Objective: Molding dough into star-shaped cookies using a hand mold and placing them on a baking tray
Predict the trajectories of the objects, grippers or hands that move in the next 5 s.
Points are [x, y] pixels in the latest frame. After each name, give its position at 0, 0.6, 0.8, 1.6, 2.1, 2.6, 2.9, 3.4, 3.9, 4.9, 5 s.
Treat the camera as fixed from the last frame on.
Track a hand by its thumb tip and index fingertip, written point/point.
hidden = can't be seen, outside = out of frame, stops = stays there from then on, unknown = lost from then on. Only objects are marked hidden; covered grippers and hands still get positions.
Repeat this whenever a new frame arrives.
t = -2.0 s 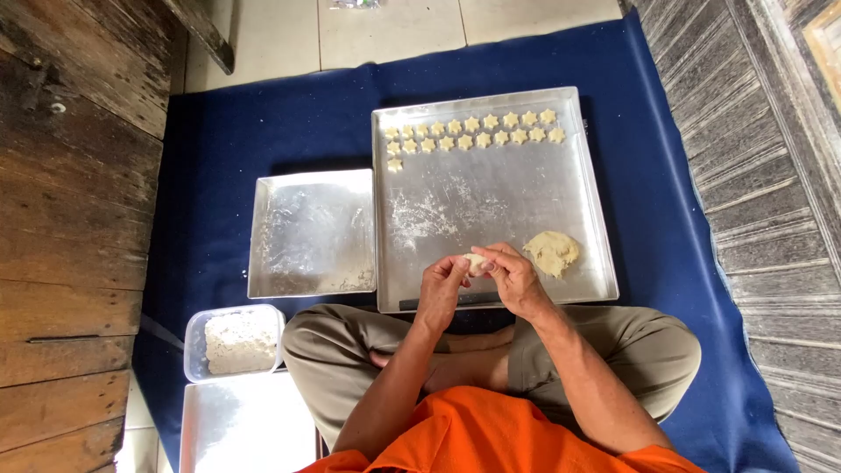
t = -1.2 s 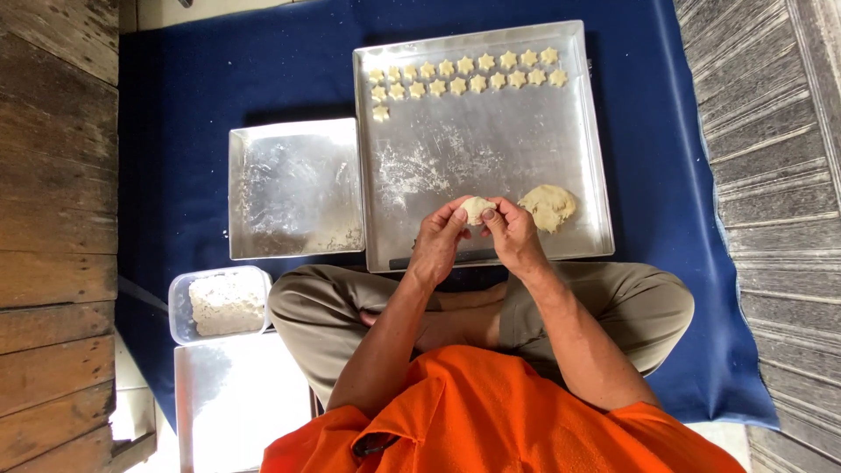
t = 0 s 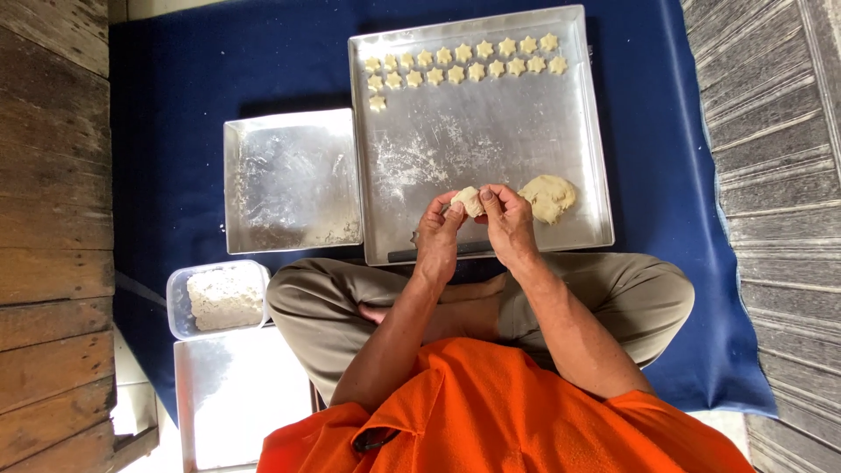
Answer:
small piece of dough: [469, 201] [468, 207] [468, 204] [474, 223] [457, 248] [451, 232] [461, 219] [452, 222] [461, 224] [453, 241] [453, 242]
left hand: [458, 206]/[459, 191] [456, 200]/[457, 190] [451, 196]/[460, 188] [464, 215]/[463, 188] [424, 212]/[453, 182] [408, 183]/[453, 159] [446, 219]/[456, 199] [438, 215]/[445, 202] [452, 214]/[450, 206] [428, 259]/[438, 181] [392, 247]/[446, 179]
right hand: [487, 189]/[479, 193] [470, 210]/[475, 200] [481, 201]/[478, 201] [486, 202]/[476, 194] [479, 201]/[488, 152] [452, 259]/[442, 221] [463, 224]/[469, 215] [463, 226]/[461, 213] [464, 224]/[462, 214] [442, 244]/[431, 187] [453, 211]/[453, 157]

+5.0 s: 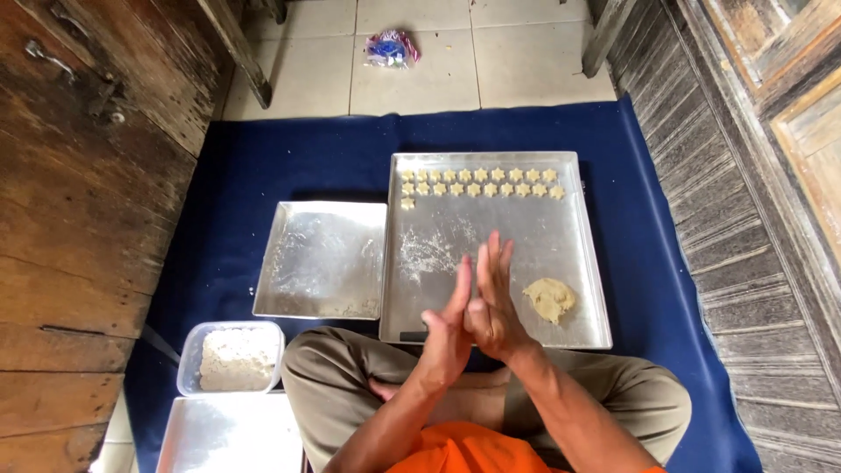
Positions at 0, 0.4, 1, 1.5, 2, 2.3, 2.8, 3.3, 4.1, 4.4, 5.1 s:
left hand: [426, 316]/[473, 266] [416, 310]/[458, 255] [436, 308]/[470, 254] [434, 292]/[467, 248] [438, 316]/[467, 265] [442, 298]/[470, 252] [438, 356]/[438, 283] [435, 294]/[464, 254] [419, 307]/[467, 283] [436, 292]/[468, 260] [420, 305]/[442, 252]
right hand: [476, 295]/[482, 249] [476, 347]/[484, 279] [468, 350]/[481, 263] [463, 340]/[465, 274] [479, 330]/[492, 262] [467, 349]/[479, 283] [481, 320]/[488, 250] [419, 411]/[401, 334] [454, 340]/[468, 268] [447, 352]/[462, 269] [448, 348]/[462, 267]

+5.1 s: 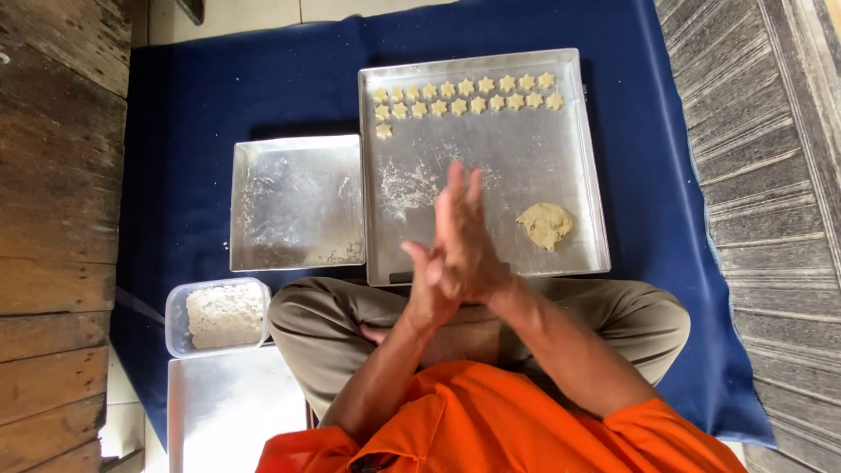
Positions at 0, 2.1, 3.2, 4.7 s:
left hand: [393, 250]/[415, 188] [385, 258]/[404, 189] [452, 234]/[446, 216] [425, 271]/[426, 269]
right hand: [426, 294]/[434, 205] [422, 254]/[422, 182] [463, 243]/[465, 222] [476, 279]/[471, 270]

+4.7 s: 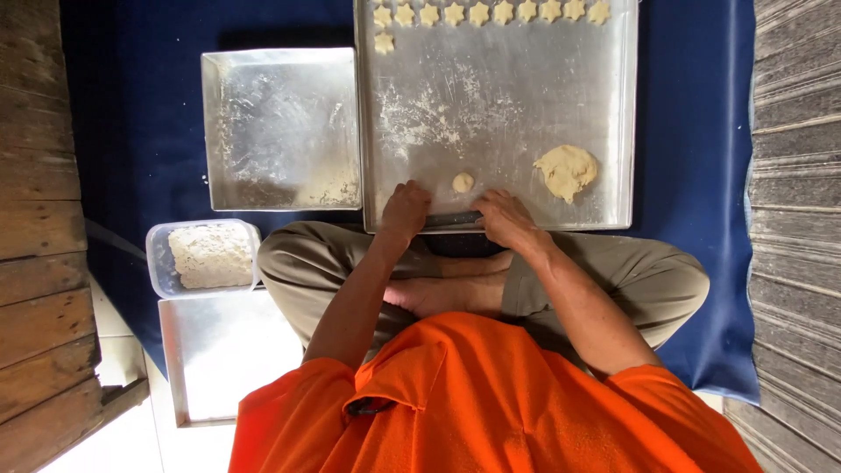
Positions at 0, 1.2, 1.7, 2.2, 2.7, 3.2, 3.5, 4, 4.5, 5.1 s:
thin dark rolling pin: [451, 219] [464, 183] [463, 183] [463, 177] [463, 172] [462, 177] [463, 182] [464, 185] [465, 187] [465, 197]
left hand: [423, 208]/[425, 205] [470, 196]/[465, 167] [471, 199]/[467, 167] [472, 199]/[463, 156] [472, 197]/[467, 150] [467, 206]/[468, 161] [462, 214]/[472, 168] [457, 213]/[469, 169] [458, 217]/[466, 163] [458, 227]/[467, 175]
right hand: [480, 222]/[475, 212] [490, 189]/[490, 169] [487, 176]/[491, 157] [487, 154]/[491, 135] [486, 143]/[494, 119] [481, 158]/[493, 128] [480, 166]/[492, 138] [484, 174]/[488, 154] [479, 190]/[489, 161] [478, 208]/[489, 174]

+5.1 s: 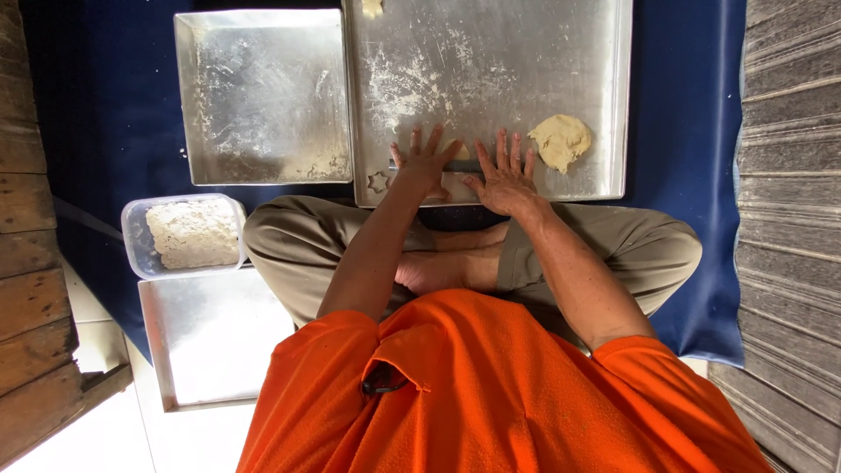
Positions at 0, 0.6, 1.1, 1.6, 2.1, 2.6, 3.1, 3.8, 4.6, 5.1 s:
thin dark rolling pin: [455, 166] [454, 166] [454, 153] [455, 132] [454, 137] [455, 151] [458, 164] [459, 161] [461, 132] [459, 140]
left hand: [448, 197]/[456, 142] [457, 178]/[450, 140] [459, 157]/[451, 112] [453, 144]/[452, 100] [442, 122]/[435, 97] [442, 147]/[431, 124] [429, 176]/[432, 146] [440, 161]/[430, 135] [438, 108]/[432, 78] [439, 132]/[430, 107]
right hand: [468, 176]/[480, 141] [472, 169]/[481, 143] [476, 139]/[483, 114] [478, 100]/[488, 70] [480, 101]/[491, 72] [476, 126]/[491, 98] [483, 167]/[495, 133] [485, 152]/[496, 129] [488, 96]/[498, 66] [483, 119]/[495, 91]

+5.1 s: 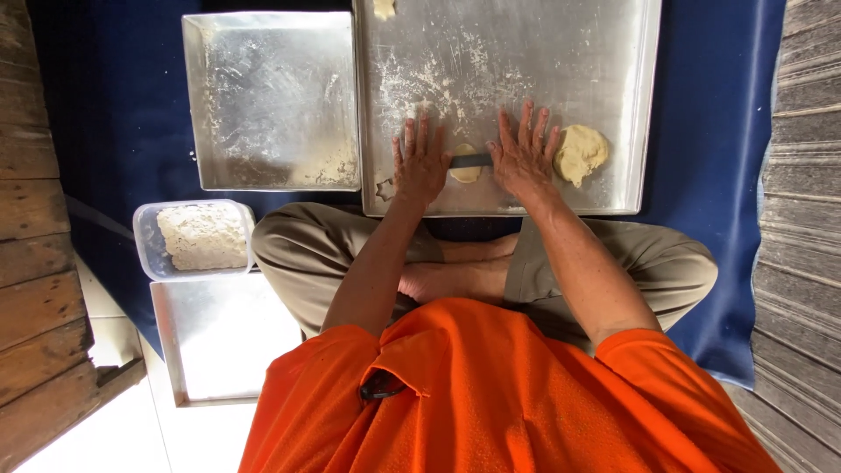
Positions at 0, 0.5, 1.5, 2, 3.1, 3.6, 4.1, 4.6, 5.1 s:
thin dark rolling pin: [467, 160] [469, 181] [473, 174] [475, 158] [469, 187] [474, 177] [472, 151] [474, 161] [474, 170]
left hand: [447, 151]/[439, 126] [453, 191]/[443, 159] [447, 191]/[442, 158] [452, 149]/[443, 121] [443, 215]/[439, 183] [445, 197]/[439, 159] [442, 157]/[442, 117] [450, 150]/[444, 124] [445, 185]/[443, 149]
right hand: [492, 141]/[506, 112] [494, 180]/[509, 148] [501, 180]/[511, 153] [506, 142]/[516, 112] [494, 189]/[502, 162] [505, 173]/[505, 142] [513, 124]/[512, 91] [505, 127]/[512, 101] [505, 152]/[512, 125]

